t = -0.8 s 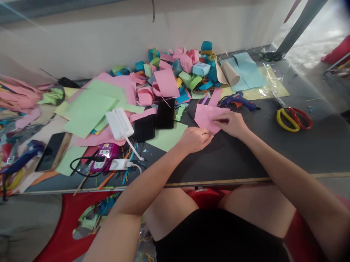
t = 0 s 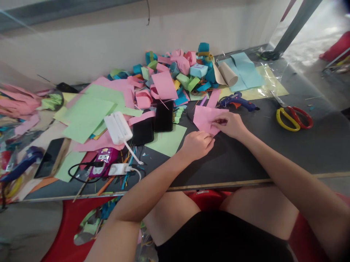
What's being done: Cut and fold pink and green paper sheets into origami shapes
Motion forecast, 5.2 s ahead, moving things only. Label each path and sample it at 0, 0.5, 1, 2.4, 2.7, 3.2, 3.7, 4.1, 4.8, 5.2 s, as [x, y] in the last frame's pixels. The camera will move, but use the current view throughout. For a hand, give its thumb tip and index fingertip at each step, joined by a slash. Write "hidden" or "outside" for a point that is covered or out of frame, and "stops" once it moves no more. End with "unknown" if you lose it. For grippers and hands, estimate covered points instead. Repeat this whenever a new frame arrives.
left hand: [214, 139]/[211, 140] [213, 141]/[208, 142] [210, 144]/[211, 138] [205, 132]/[208, 128] [207, 133]/[208, 127] [207, 132]/[207, 124] [207, 133]/[207, 125] [207, 133]/[209, 129] [208, 143]/[210, 139] [203, 139]/[207, 137]
right hand: [214, 124]/[211, 122] [214, 124]/[212, 123] [213, 123]/[211, 123] [227, 135]/[218, 127] [216, 138]/[208, 127] [215, 138]/[208, 126] stops

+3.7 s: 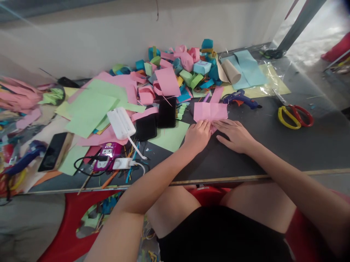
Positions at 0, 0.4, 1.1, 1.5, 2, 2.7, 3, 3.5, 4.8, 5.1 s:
pink square paper sheet: [211, 114] [211, 114] [210, 114] [211, 115] [211, 114] [211, 115] [212, 115] [221, 127] [218, 123] [215, 122]
left hand: [210, 129]/[210, 122] [209, 130]/[212, 126] [210, 139]/[212, 135] [206, 136]/[209, 134] [206, 134]/[214, 130] [206, 137]/[214, 132] [210, 136]/[215, 131] [201, 128]/[210, 130] [205, 134]/[207, 122] [206, 133]/[208, 126]
right hand: [217, 135]/[211, 124] [216, 137]/[211, 124] [217, 137]/[211, 123] [216, 137]/[211, 123] [216, 137]/[212, 124] [226, 133]/[220, 122] [223, 134]/[219, 121] [233, 141]/[220, 131] [221, 136]/[217, 138] [218, 125]/[220, 128]

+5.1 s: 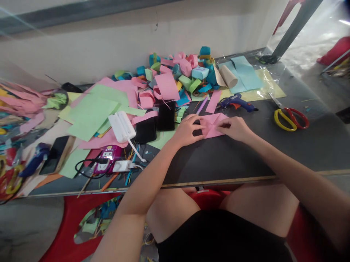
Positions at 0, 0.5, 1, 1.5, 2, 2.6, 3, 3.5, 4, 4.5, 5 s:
pink square paper sheet: [213, 125] [211, 124] [211, 125] [211, 125] [214, 124] [221, 129] [216, 134] [215, 135] [213, 134] [214, 129] [213, 129]
left hand: [204, 136]/[206, 129] [202, 136]/[208, 138] [205, 144]/[205, 140] [204, 147]/[207, 137] [205, 148]/[207, 137] [206, 134]/[210, 129] [205, 132]/[208, 126] [203, 131]/[209, 128] [206, 135]/[210, 132] [207, 135]/[211, 132] [207, 140]/[210, 144]
right hand: [216, 127]/[218, 131] [216, 128]/[217, 131] [217, 127]/[214, 124] [217, 125]/[214, 123] [221, 150]/[211, 137] [218, 156]/[209, 146] [229, 141]/[221, 139] [229, 140]/[217, 136] [221, 146]/[216, 147] [219, 134]/[220, 136] [218, 134]/[219, 136]

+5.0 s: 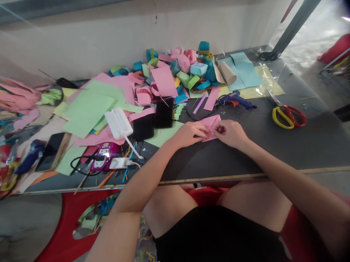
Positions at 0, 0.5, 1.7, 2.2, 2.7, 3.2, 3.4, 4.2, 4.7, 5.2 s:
left hand: [204, 137]/[208, 141] [208, 142]/[207, 139] [205, 136]/[206, 137] [212, 143]/[206, 142] [212, 146]/[209, 138] [213, 147]/[208, 137] [212, 144]/[207, 139] [205, 133]/[205, 133] [208, 136]/[210, 132] [209, 148]/[211, 132]
right hand: [216, 131]/[217, 133] [217, 131]/[218, 133] [212, 130]/[215, 131] [212, 130]/[213, 129] [218, 130]/[213, 127] [220, 149]/[213, 137] [229, 142]/[221, 131] [217, 133]/[215, 127] [216, 132]/[213, 130] [217, 133]/[212, 135]

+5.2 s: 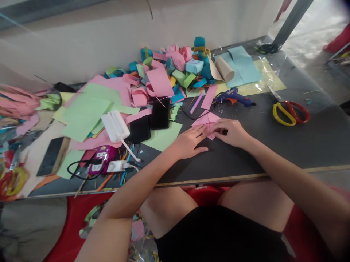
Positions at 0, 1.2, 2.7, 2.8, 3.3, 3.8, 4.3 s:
pink square paper sheet: [208, 124] [208, 132] [209, 132] [208, 132] [207, 131] stops
left hand: [207, 148]/[209, 131] [206, 139]/[209, 126] [206, 154]/[208, 136] [207, 154]/[209, 137] [210, 161]/[211, 141] [213, 163]/[214, 139] [211, 162]/[215, 139]
right hand: [215, 132]/[210, 134] [212, 138]/[204, 123] [224, 144]/[215, 125] [224, 145]/[211, 132] [222, 146]/[210, 133] [221, 149]/[210, 132] [223, 153]/[211, 140]

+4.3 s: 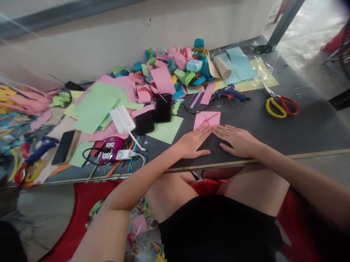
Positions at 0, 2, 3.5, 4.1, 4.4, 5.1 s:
left hand: [209, 152]/[213, 131] [199, 121]/[198, 123] [202, 119]/[201, 121] [197, 124]/[196, 124] [196, 125]/[195, 129] [201, 139]/[202, 122]
right hand: [220, 143]/[210, 131] [212, 118]/[211, 123] [213, 117]/[211, 120] [211, 119]/[202, 117] [213, 120]/[203, 119] [223, 125]/[206, 124]

